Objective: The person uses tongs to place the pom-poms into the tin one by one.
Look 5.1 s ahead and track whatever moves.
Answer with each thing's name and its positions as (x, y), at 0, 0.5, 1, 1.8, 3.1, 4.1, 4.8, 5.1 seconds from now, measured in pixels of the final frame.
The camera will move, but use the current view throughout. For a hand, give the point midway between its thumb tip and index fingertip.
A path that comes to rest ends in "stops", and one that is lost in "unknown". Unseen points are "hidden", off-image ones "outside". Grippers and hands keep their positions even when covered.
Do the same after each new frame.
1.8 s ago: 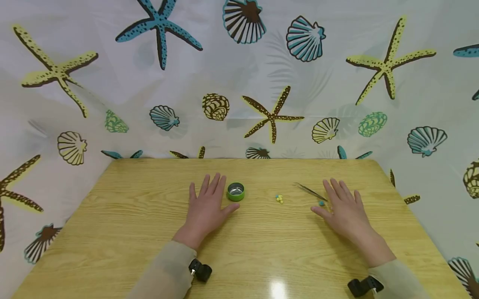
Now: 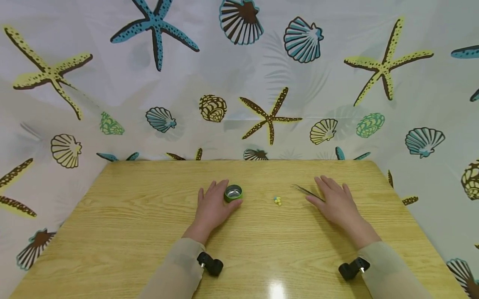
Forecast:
small green tin: (234, 194) (234, 194) (240, 195) (247, 200) (248, 200) hidden (247, 200) (247, 200)
metal tweezers: (308, 193) (308, 193) (308, 193) (307, 191) (306, 191) (318, 186) (334, 193) (342, 198)
left hand: (223, 186) (225, 187) (230, 189) (238, 194) (238, 194) unknown
right hand: (292, 182) (291, 184) (290, 185) (288, 188) (287, 189) (297, 182) (310, 187) (315, 191)

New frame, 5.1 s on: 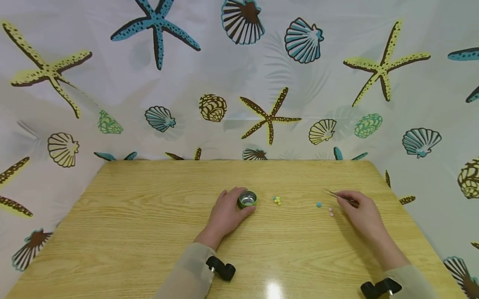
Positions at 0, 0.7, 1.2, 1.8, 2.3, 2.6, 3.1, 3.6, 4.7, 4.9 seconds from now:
metal tweezers: (341, 198) (354, 209) (352, 212) (350, 213) (350, 213) (350, 211) (340, 204) (321, 196) (275, 196) (271, 196)
small pink pom-pom: (330, 209) (330, 209) (330, 209) (330, 209) (330, 209) (330, 208) (320, 200) (302, 193) (256, 195) (253, 196)
right hand: (315, 191) (324, 201) (325, 205) (324, 206) (324, 206) (324, 204) (315, 198) (298, 192) (257, 192) (254, 192)

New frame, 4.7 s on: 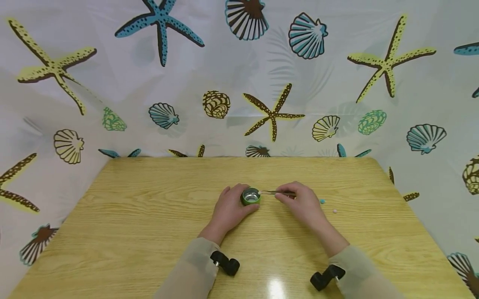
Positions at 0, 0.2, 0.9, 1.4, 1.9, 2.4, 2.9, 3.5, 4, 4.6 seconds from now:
metal tweezers: (278, 193) (275, 193) (273, 193) (282, 195) (301, 196) (324, 198) (343, 203) (356, 210) (356, 213) (355, 214)
right hand: (260, 189) (257, 189) (255, 190) (262, 190) (282, 192) (300, 192) (316, 197) (328, 202) (328, 206) (327, 207)

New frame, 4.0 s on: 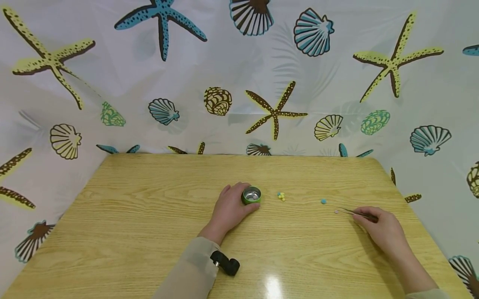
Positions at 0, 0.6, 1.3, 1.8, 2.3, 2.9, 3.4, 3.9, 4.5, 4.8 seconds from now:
metal tweezers: (357, 213) (356, 215) (357, 215) (353, 210) (335, 200) (311, 194) (295, 191) (279, 191) (275, 195) (274, 196)
small pink pom-pom: (336, 211) (337, 211) (336, 211) (333, 204) (315, 196) (292, 190) (275, 188) (261, 190) (256, 195) (256, 196)
right hand: (330, 206) (328, 208) (329, 208) (324, 202) (309, 195) (289, 189) (274, 186) (260, 186) (257, 190) (256, 191)

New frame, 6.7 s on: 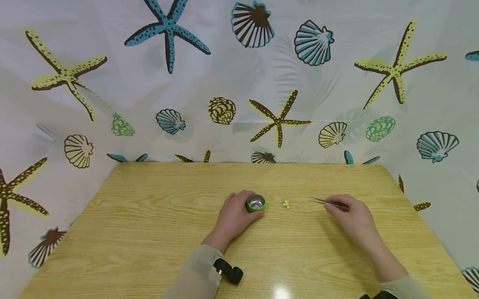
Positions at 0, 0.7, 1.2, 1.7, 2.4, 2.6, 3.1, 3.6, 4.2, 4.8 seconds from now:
metal tweezers: (330, 203) (346, 209) (350, 212) (350, 213) (349, 214) (350, 214) (350, 213) (351, 212) (345, 206) (318, 199)
blue pom-pom: (329, 209) (329, 209) (329, 209) (329, 209) (329, 209) (329, 209) (330, 208) (331, 208) (325, 202) (298, 196)
right hand: (303, 197) (318, 202) (322, 204) (321, 206) (322, 206) (322, 207) (323, 206) (324, 205) (318, 200) (294, 194)

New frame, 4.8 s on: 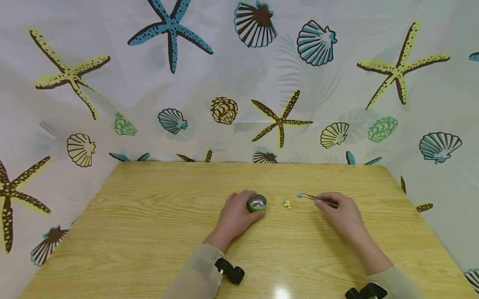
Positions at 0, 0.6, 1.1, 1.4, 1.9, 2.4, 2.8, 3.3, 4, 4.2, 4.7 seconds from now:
metal tweezers: (320, 199) (291, 201) (284, 204) (283, 204) (283, 205) (283, 206) (284, 205) (305, 201) (307, 205) stops
blue pom-pom: (300, 196) (272, 197) (265, 201) (264, 201) (263, 203) (263, 206) hidden hidden hidden hidden hidden
right hand: (296, 194) (271, 196) (265, 198) (264, 199) (264, 201) (264, 201) (265, 201) (282, 196) (285, 200) stops

